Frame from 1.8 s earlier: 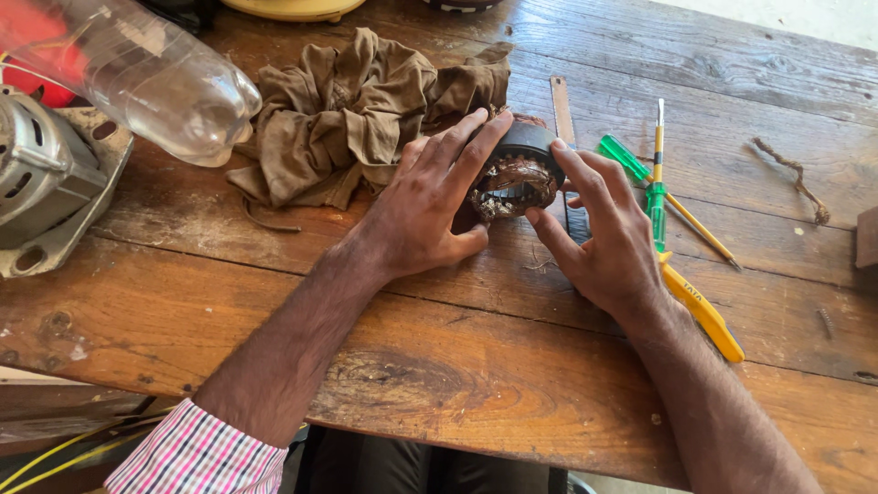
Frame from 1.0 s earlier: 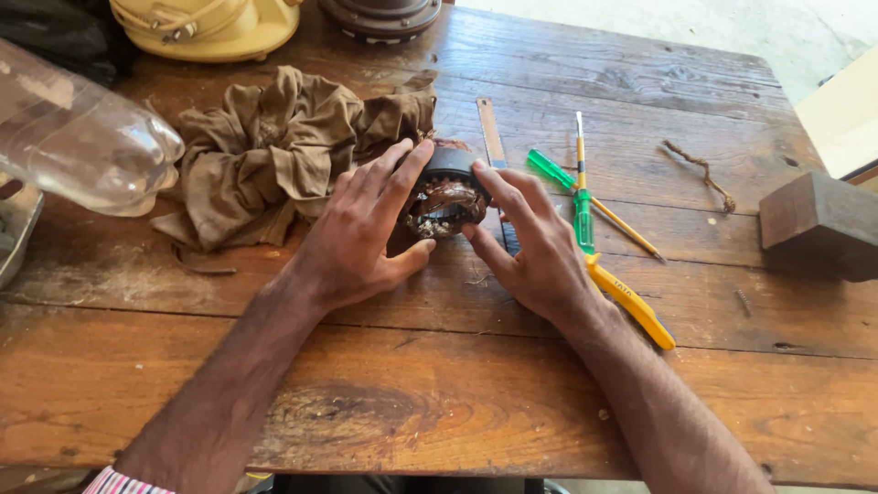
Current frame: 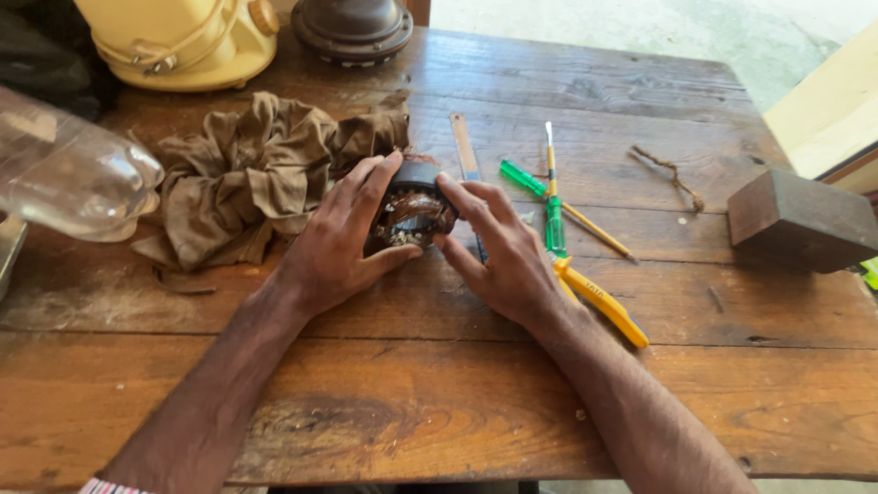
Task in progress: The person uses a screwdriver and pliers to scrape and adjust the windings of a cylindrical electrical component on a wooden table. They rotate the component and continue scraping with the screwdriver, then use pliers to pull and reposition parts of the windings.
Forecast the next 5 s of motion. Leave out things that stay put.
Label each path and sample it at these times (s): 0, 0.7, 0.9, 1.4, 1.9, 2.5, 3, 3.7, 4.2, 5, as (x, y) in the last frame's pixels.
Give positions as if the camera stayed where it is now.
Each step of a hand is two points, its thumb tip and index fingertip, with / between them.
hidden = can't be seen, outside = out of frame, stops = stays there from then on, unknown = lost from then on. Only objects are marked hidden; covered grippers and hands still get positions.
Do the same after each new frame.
left hand: (421, 256)/(394, 153) (418, 237)/(392, 154) (406, 229)/(391, 152) (409, 239)/(383, 147) (408, 251)/(387, 150) (408, 248)/(385, 154) (409, 248)/(384, 152) (411, 255)/(385, 156) stops

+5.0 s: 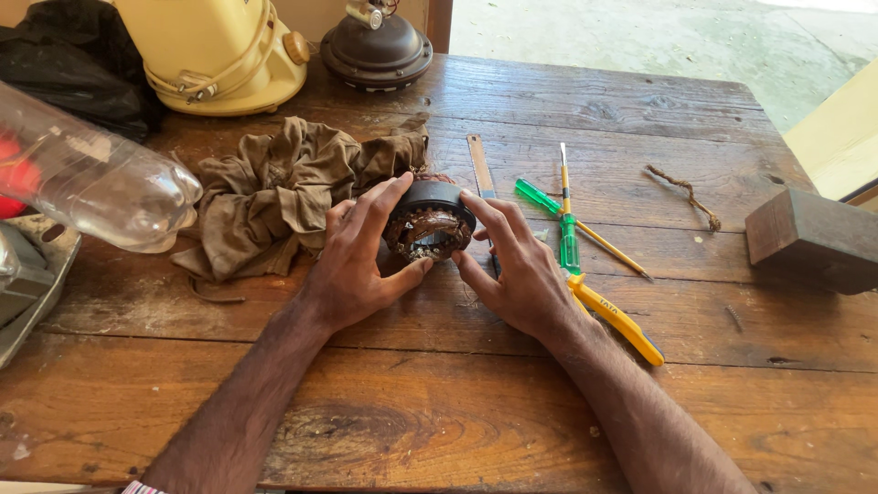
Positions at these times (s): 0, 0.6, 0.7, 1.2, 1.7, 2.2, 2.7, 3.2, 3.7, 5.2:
left hand: (432, 268)/(406, 177) (432, 274)/(418, 182) (432, 275)/(416, 181) (429, 255)/(420, 178) (429, 262)/(417, 177) (420, 267)/(419, 178) (416, 256)/(426, 181) (424, 266)/(419, 177) (427, 280)/(416, 179) (429, 267)/(416, 175)
right hand: (457, 260)/(466, 191) (455, 260)/(465, 192) (454, 253)/(466, 191) (454, 247)/(472, 190) (449, 240)/(464, 185) (451, 241)/(467, 186) (447, 238)/(465, 185) (443, 241)/(467, 183) stops

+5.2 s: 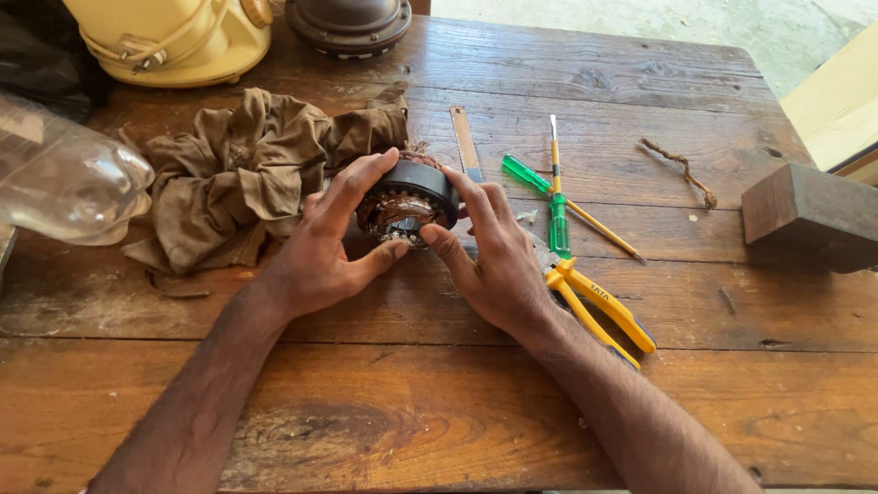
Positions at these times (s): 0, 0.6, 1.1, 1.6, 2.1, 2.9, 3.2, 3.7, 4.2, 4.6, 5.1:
left hand: (409, 254)/(392, 153) (418, 262)/(395, 156) (405, 251)/(402, 158) (405, 256)/(394, 151) (405, 278)/(395, 236) (404, 262)/(403, 240) (398, 262)/(394, 245) (397, 251)/(389, 244) (403, 263)/(391, 240) (386, 249)/(380, 242) (386, 250)/(377, 245)

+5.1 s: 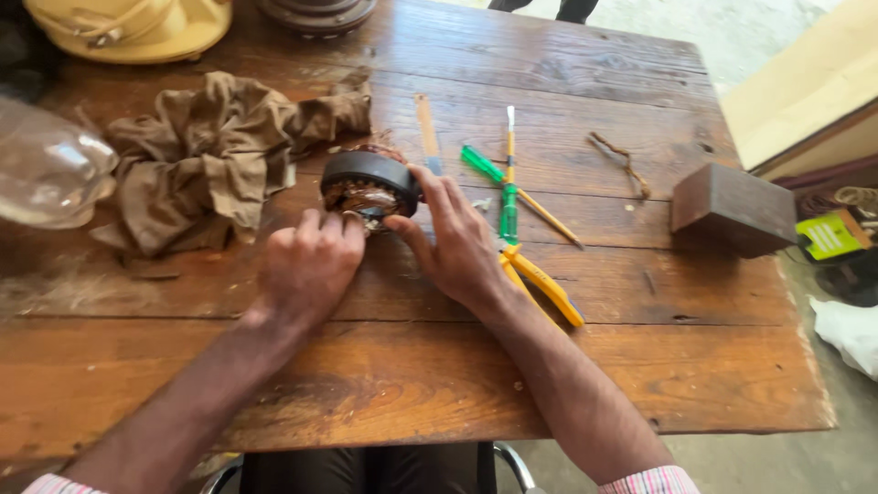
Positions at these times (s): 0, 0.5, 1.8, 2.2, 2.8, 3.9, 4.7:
cylindrical motor stator with copper windings: (369, 187) (337, 182) (372, 184) (372, 184) (372, 184) (372, 184) (392, 196)
left hand: (350, 233)/(341, 228) (302, 231)/(298, 219) (347, 219)/(333, 172) (345, 225)/(333, 173) (349, 224)/(338, 182) (381, 250)/(382, 201) (391, 221)/(375, 167)
right hand: (391, 221)/(415, 164) outside (571, 465)/(574, 463) (562, 478)/(576, 470) (575, 473)/(583, 468) (705, 459)/(693, 447) (549, 317)/(571, 295)

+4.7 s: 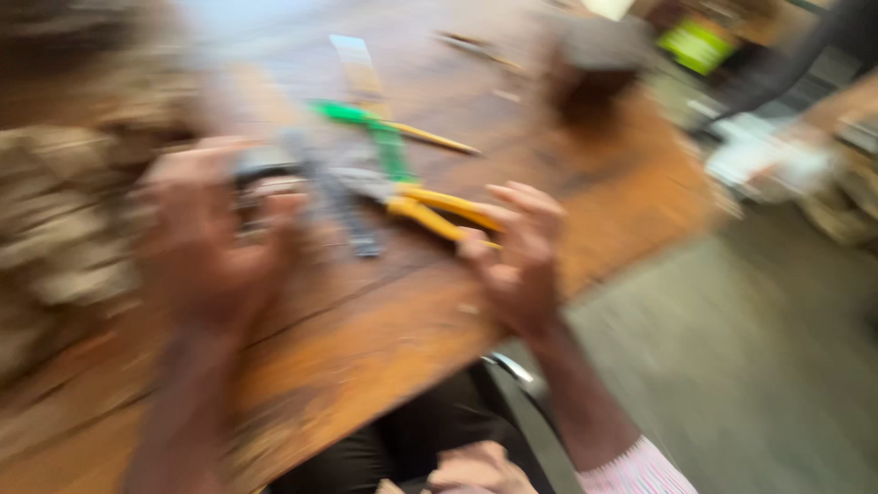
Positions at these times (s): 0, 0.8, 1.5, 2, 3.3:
left hand: (276, 214)/(229, 166) (245, 213)/(218, 160) (261, 215)/(230, 146) (241, 231)/(233, 185) (249, 217)/(250, 192)

